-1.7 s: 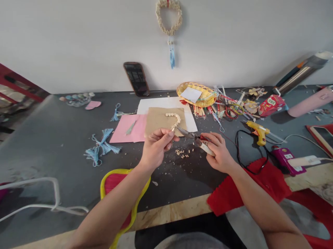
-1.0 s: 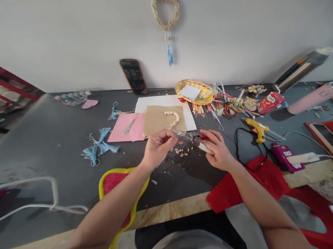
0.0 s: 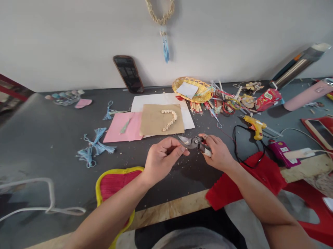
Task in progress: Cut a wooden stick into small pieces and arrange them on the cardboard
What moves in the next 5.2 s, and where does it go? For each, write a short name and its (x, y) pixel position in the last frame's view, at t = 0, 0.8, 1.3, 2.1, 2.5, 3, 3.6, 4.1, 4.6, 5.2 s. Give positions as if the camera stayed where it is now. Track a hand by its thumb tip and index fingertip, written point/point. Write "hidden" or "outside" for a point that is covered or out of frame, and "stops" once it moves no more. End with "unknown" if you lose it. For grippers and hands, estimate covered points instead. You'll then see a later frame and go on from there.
pruning shears with red and white handles: (198, 142) (198, 145) (203, 135) stops
thin wooden stick: (184, 145) (184, 148) (184, 139) (185, 140) (184, 138) (183, 140) (184, 140) (183, 138) (185, 142) (182, 137)
left hand: (184, 146)/(183, 152) (188, 149)/(181, 154) (180, 141)/(181, 145) (183, 141)/(181, 148) (179, 142)/(180, 145) (182, 143)/(179, 149) (183, 144)/(180, 150) (183, 142)/(179, 148) (184, 145)/(179, 151) (182, 141)/(179, 145)
right hand: (203, 150)/(198, 136) (204, 149)/(196, 139) (207, 142)/(204, 130) (207, 145)/(203, 133) stops

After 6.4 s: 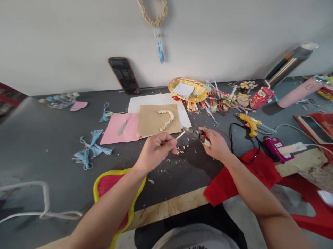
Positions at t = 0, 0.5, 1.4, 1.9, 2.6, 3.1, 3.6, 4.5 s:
pruning shears with red and white handles: (199, 135) (199, 141) (199, 135) (199, 137) (201, 140) (201, 140) (204, 130) (200, 135)
thin wooden stick: (178, 137) (180, 149) (177, 136) (179, 139) (181, 150) (179, 150) (179, 143) (180, 136)
left hand: (177, 141)/(175, 148) (178, 153)/(172, 158) (178, 138)/(175, 142) (180, 142)/(173, 150) (180, 152)/(175, 158) (179, 151)/(176, 158) (177, 146)/(176, 154) (178, 139)/(180, 143)
right hand: (203, 141)/(199, 131) (203, 143)/(196, 133) (204, 142)/(199, 132) (203, 144)/(198, 133) (204, 142)/(198, 131) (204, 141)/(198, 130) (204, 136)/(205, 126) (201, 145)/(196, 135)

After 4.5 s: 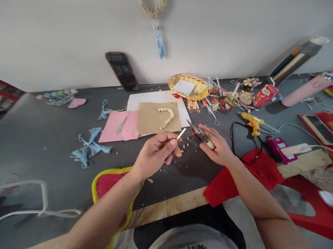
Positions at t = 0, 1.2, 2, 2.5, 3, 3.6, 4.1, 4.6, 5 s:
pruning shears with red and white handles: (201, 135) (197, 141) (197, 143) (197, 141) (193, 141) stops
thin wooden stick: (180, 136) (187, 147) (193, 151) (189, 147) (187, 146) stops
left hand: (177, 139)/(179, 143) (186, 150)/(192, 145) (189, 156)/(198, 150) (189, 153)/(193, 150) (187, 149)/(188, 152) (186, 150)/(189, 152) (185, 148)/(190, 148) (187, 148)/(187, 156) (187, 148)/(188, 149)
right hand: (201, 145)/(197, 134) (195, 149)/(190, 134) (195, 151)/(191, 133) (201, 147)/(196, 128) (198, 149)/(194, 130) (201, 149)/(197, 145) (198, 150)/(195, 145) stops

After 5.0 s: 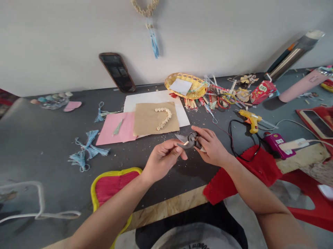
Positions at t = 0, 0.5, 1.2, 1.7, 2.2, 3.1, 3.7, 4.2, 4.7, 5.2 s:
pruning shears with red and white handles: (191, 139) (192, 139) (192, 140) (192, 141) (193, 142) (207, 130) (207, 130) (207, 130) (207, 131) (226, 110)
thin wooden stick: (184, 144) (183, 143) (180, 141) (178, 147) (180, 148) (187, 150) (185, 153) (183, 145) (171, 134) (168, 132)
left hand: (184, 148)/(186, 149) (183, 147)/(184, 150) (181, 144)/(181, 149) (184, 147)/(181, 153) (184, 150)/(183, 154) (184, 151)/(185, 154) (184, 153)/(183, 157) (180, 146)/(182, 148) (174, 137)/(175, 133) (171, 133)/(170, 135)
right hand: (197, 147)/(192, 142) (196, 146)/(193, 142) (196, 146)/(193, 132) (196, 149)/(190, 131) (200, 147)/(190, 133) (195, 143)/(195, 152) (189, 152)/(190, 155) (196, 141)/(194, 141) (210, 140)/(213, 139) (221, 129)/(221, 124)

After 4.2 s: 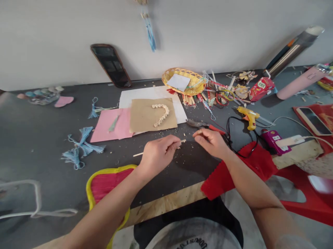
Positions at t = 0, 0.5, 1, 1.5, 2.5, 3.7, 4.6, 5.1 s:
pruning shears with red and white handles: (204, 126) (205, 128) (225, 106) (188, 125) (183, 131) (184, 136) (191, 127) (191, 128)
thin wooden stick: (181, 142) (169, 130) (165, 128) (162, 125) (166, 132) (171, 138) (172, 130) (173, 132)
left hand: (178, 143)/(180, 145) (171, 133)/(172, 130) (169, 130)/(168, 131) (163, 126)/(164, 127) (170, 131)/(170, 137) (173, 138)/(173, 145) (167, 134)/(170, 137) (172, 136)/(171, 143)
right hand: (194, 137)/(192, 137) (208, 137)/(211, 136) (219, 126)/(220, 121) (193, 146)/(186, 129) (194, 144)/(186, 136) (190, 145)/(185, 126) (193, 138)/(192, 119) (195, 138)/(191, 121)

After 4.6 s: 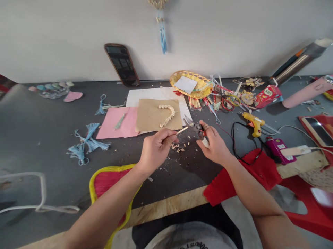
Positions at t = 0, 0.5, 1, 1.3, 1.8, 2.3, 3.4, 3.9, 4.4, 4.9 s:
pruning shears with red and white handles: (198, 130) (198, 131) (199, 133) (198, 133) (198, 129) (198, 133) (195, 135) (207, 121) (208, 123) hidden
thin wooden stick: (180, 132) (181, 134) (181, 140) (180, 141) (179, 130) (181, 136) (181, 133) (172, 125) (155, 117) (151, 117)
left hand: (174, 135)/(177, 138) (179, 137)/(178, 144) (181, 145)/(176, 149) (180, 144)/(176, 149) (176, 135)/(177, 136) (181, 140)/(177, 145) (176, 136)/(177, 139) (170, 130)/(171, 132) (159, 120)/(158, 124) (154, 120)/(156, 124)
right hand: (198, 141)/(199, 122) (201, 141)/(198, 124) (200, 141)/(198, 124) (201, 142)/(196, 126) (199, 139)/(199, 122) (200, 142)/(196, 125) (194, 148)/(191, 136) (205, 133)/(211, 117) (209, 129)/(210, 121) (177, 111)/(170, 113)

